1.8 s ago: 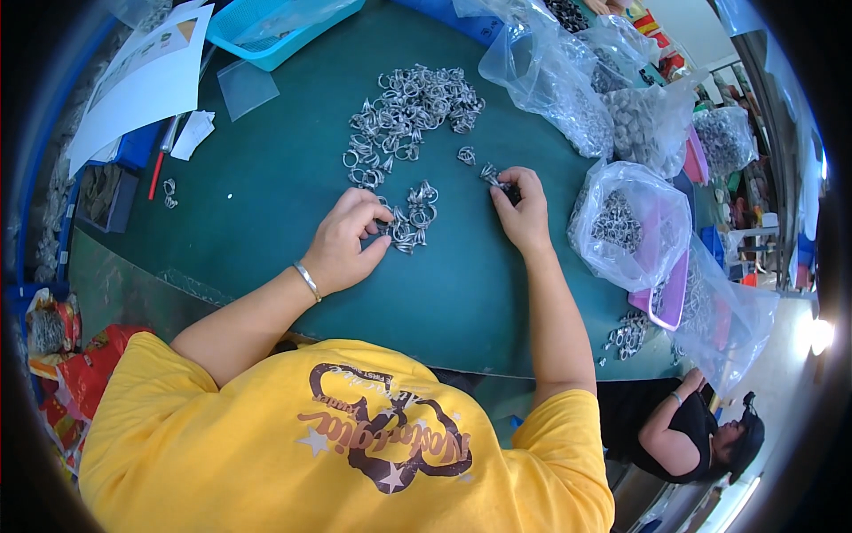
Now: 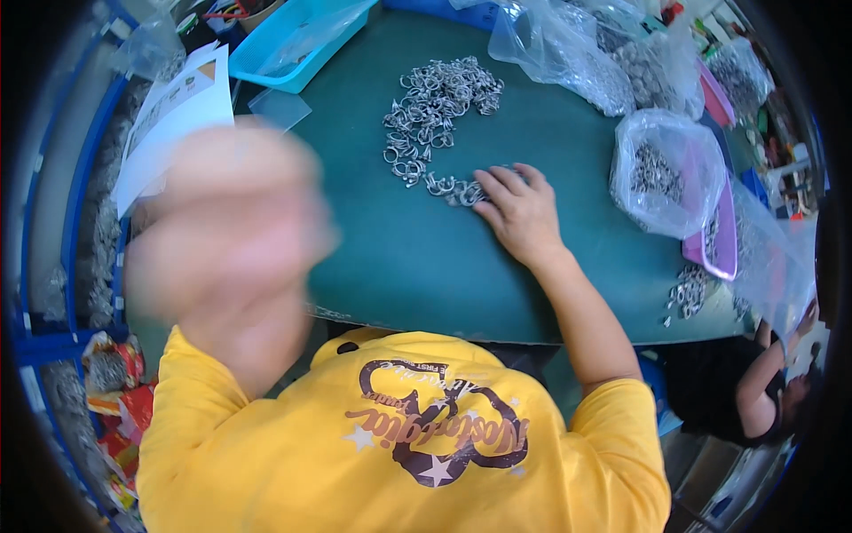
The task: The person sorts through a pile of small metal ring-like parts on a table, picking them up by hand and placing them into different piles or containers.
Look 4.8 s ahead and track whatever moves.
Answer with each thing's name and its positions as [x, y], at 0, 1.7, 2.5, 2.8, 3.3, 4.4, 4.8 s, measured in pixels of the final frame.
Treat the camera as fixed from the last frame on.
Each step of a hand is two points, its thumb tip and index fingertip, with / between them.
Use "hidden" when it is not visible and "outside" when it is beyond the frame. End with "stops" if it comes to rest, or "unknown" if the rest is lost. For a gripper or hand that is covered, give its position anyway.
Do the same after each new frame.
bunch of silver rings: [469, 193] [476, 225] [474, 235] [455, 225] [652, 156] hidden hidden
small tangle of silver rings: [441, 185] [441, 185] [441, 185] [441, 185] [441, 185] [428, 191] [451, 215]
right hand: [473, 211]/[472, 179] [506, 251]/[510, 236] [471, 237]/[473, 221] [455, 239]/[461, 224] [639, 142]/[648, 142] [430, 190]/[432, 168] [459, 214]/[468, 213]

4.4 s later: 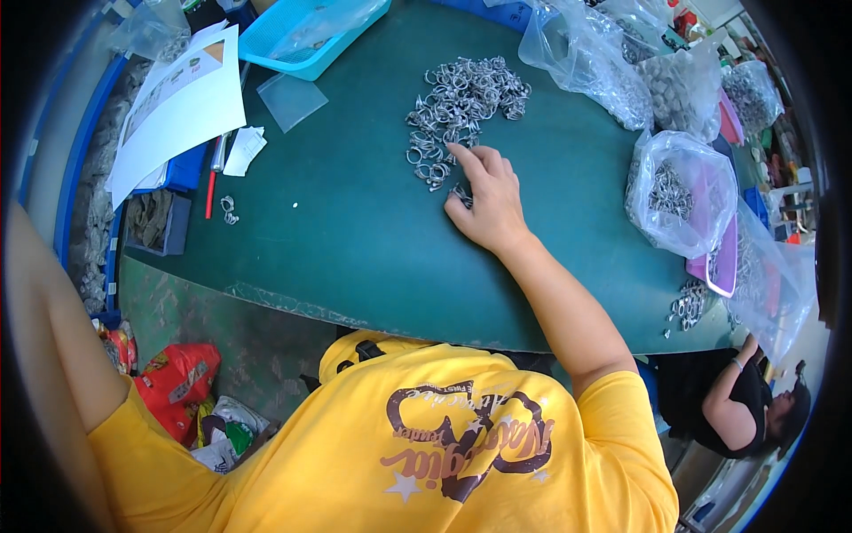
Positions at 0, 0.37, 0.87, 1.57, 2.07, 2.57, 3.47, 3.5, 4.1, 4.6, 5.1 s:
small tangle of silver rings: [462, 197] [483, 226] hidden hidden hidden hidden hidden hidden hidden hidden hidden
silver metal ring: hidden hidden hidden hidden [525, 247] [525, 247] [525, 247] [525, 247] [525, 247] [546, 253] hidden
small tangle of silver rings: hidden hidden hidden hidden [543, 221] [569, 209] [568, 207] [569, 210] hidden hidden hidden
right hand: [457, 193]/[461, 170] [485, 220]/[495, 221] [488, 155]/[485, 131] [496, 264]/[520, 217] [574, 240]/[564, 222] [622, 255]/[618, 246] [572, 235]/[578, 226] [569, 234]/[576, 226] [547, 262]/[557, 248] [540, 252]/[549, 248] [651, 198]/[652, 186]

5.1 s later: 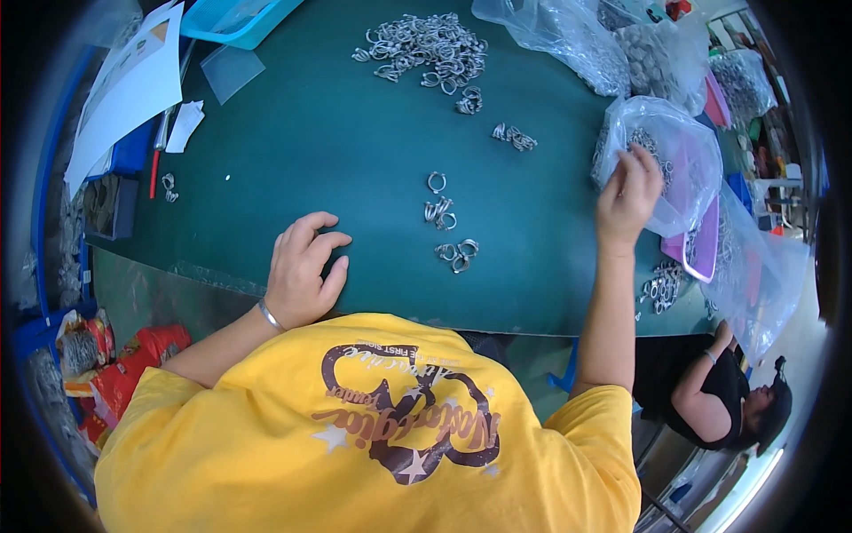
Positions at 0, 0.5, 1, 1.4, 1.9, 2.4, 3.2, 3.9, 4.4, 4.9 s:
elongated tangle of silver rings: [514, 137] [514, 137] [514, 137] [514, 137] [514, 137] [514, 137] [490, 119] [499, 129] [505, 190] hidden
small tangle of silver rings: [469, 100] [469, 100] [469, 100] [469, 100] [469, 100] [469, 100] [469, 100] [481, 114] [502, 187] hidden
silver metal ring: [437, 181] [437, 181] [437, 181] [437, 181] [442, 176] [466, 180] hidden hidden hidden hidden
small bunch of silver rings: [439, 213] [439, 213] [439, 222] [486, 169] hidden hidden hidden hidden hidden hidden
small bunch of silver rings: [457, 253] [482, 253] hidden hidden hidden hidden hidden hidden hidden hidden
left hand: [338, 260]/[341, 242] [341, 261]/[342, 242] [343, 262]/[343, 243] [343, 263]/[343, 244] [342, 263]/[341, 245] [342, 263]/[340, 245] [344, 262]/[344, 246] [344, 263]/[344, 247] [342, 261]/[342, 245] [395, 106]/[398, 79]
right hand: [621, 166]/[622, 152] [459, 260]/[477, 244] [429, 236]/[439, 220] [471, 163]/[482, 135] [436, 188]/[452, 152] [458, 177]/[467, 156] [481, 120]/[482, 104] [484, 130]/[489, 115] [493, 183]/[503, 175] [522, 91]/[529, 68]

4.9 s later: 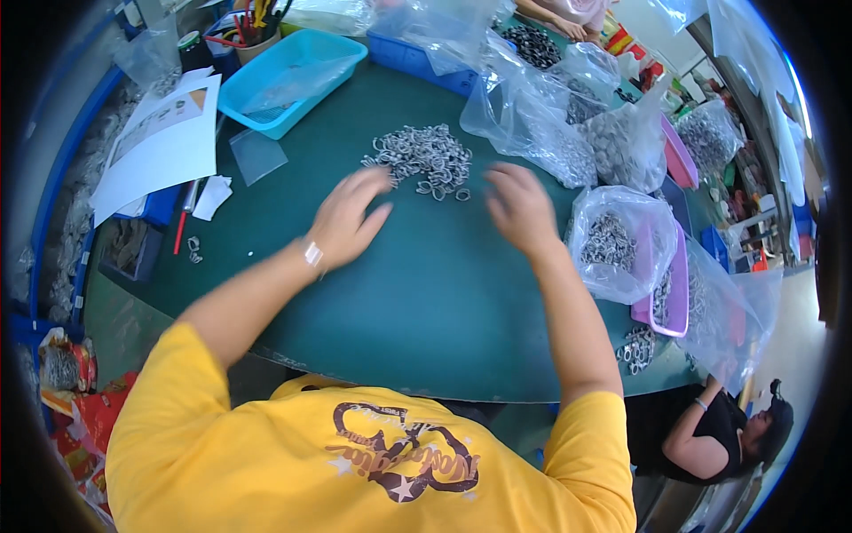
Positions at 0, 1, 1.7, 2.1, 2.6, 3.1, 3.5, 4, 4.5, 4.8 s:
silver metal ring: hidden [353, 377] hidden hidden [380, 312] stops
silver metal ring: hidden [396, 347] [396, 347] [396, 347] [396, 347] [396, 347] [396, 347] [396, 347] [396, 347] [421, 351]
bunch of silver rings: hidden [487, 316] [483, 326] [484, 326] [490, 337] [498, 305] [506, 323] hidden hidden hidden
small bunch of silver rings: hidden [466, 317] [467, 323] [467, 323] [467, 323] [467, 323] [467, 323] [470, 327] [439, 323] [421, 344]
left hand: [387, 209]/[390, 185] [451, 263]/[467, 247] [349, 387]/[367, 379] [347, 388]/[358, 386] [367, 320]/[374, 304] [341, 303]/[348, 291] [345, 306]/[353, 294] [346, 307]/[352, 296] [379, 342]/[383, 334] [377, 331]/[377, 329]
right hand: [491, 191]/[497, 170] [464, 340]/[467, 313] [506, 339]/[511, 324] [477, 341]/[493, 319] [476, 352]/[495, 324] [486, 313]/[494, 291] [501, 321]/[495, 314] [487, 332]/[480, 319] [443, 356]/[431, 328] [420, 358]/[417, 342]

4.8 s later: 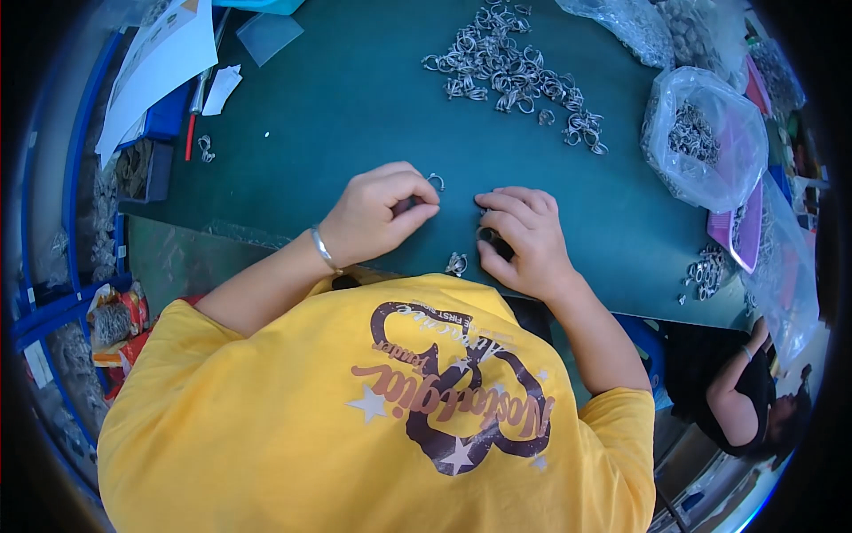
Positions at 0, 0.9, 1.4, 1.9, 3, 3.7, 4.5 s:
silver metal ring: [435, 183] [482, 189] [415, 177] [198, 164] stops
silver metal ring: [457, 264] [553, 170] hidden hidden hidden hidden hidden
small bunch of silver rings: [486, 227] [555, 169] hidden hidden hidden hidden hidden
small tangle of silver rings: hidden hidden hidden hidden [546, 154] [526, 176] hidden
left hand: [430, 208]/[431, 206] [472, 199]/[470, 192] [414, 186]/[410, 178] [209, 163]/[201, 168] [343, 193]/[343, 175] stops
right hand: [482, 245]/[480, 224] [553, 174]/[555, 163] [696, 113]/[715, 105] [555, 151]/[554, 117] [546, 173]/[565, 149] [509, 173]/[519, 166] [495, 206]/[500, 187]

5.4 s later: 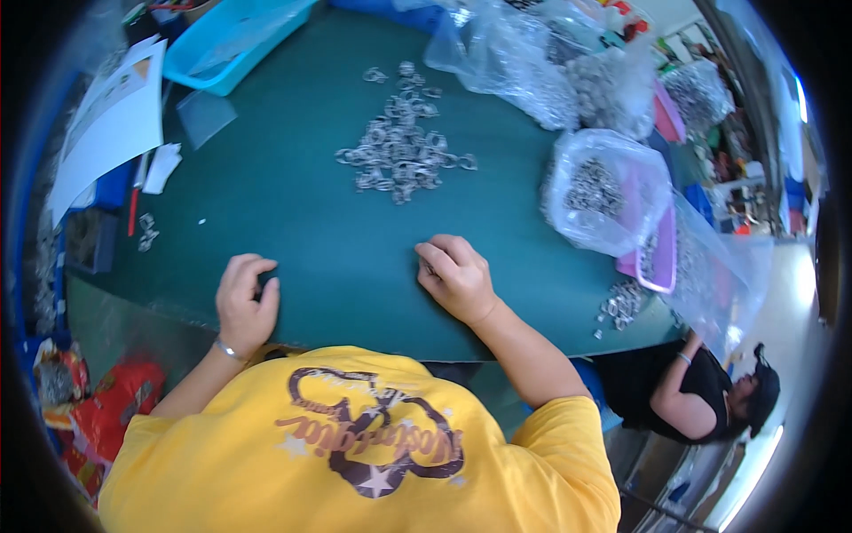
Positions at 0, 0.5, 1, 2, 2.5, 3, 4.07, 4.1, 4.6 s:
interlocked silver rings: hidden hidden hidden [479, 259] [483, 265] [442, 278] [437, 303] [436, 303] [393, 315]
left hand: [270, 280]/[270, 267] [273, 277]/[272, 265] [273, 281]/[273, 268] [267, 278]/[269, 269] [298, 270]/[300, 256] [433, 282]/[436, 269] [421, 293]/[430, 289] [419, 292]/[428, 287] [388, 310]/[395, 307]
right hand: [425, 260]/[421, 247] [480, 155]/[484, 132] [418, 247]/[430, 205] [483, 273]/[494, 244] [486, 267]/[489, 255] [442, 289]/[446, 262] [445, 303]/[439, 303] [445, 302]/[438, 303] [496, 268]/[506, 254]

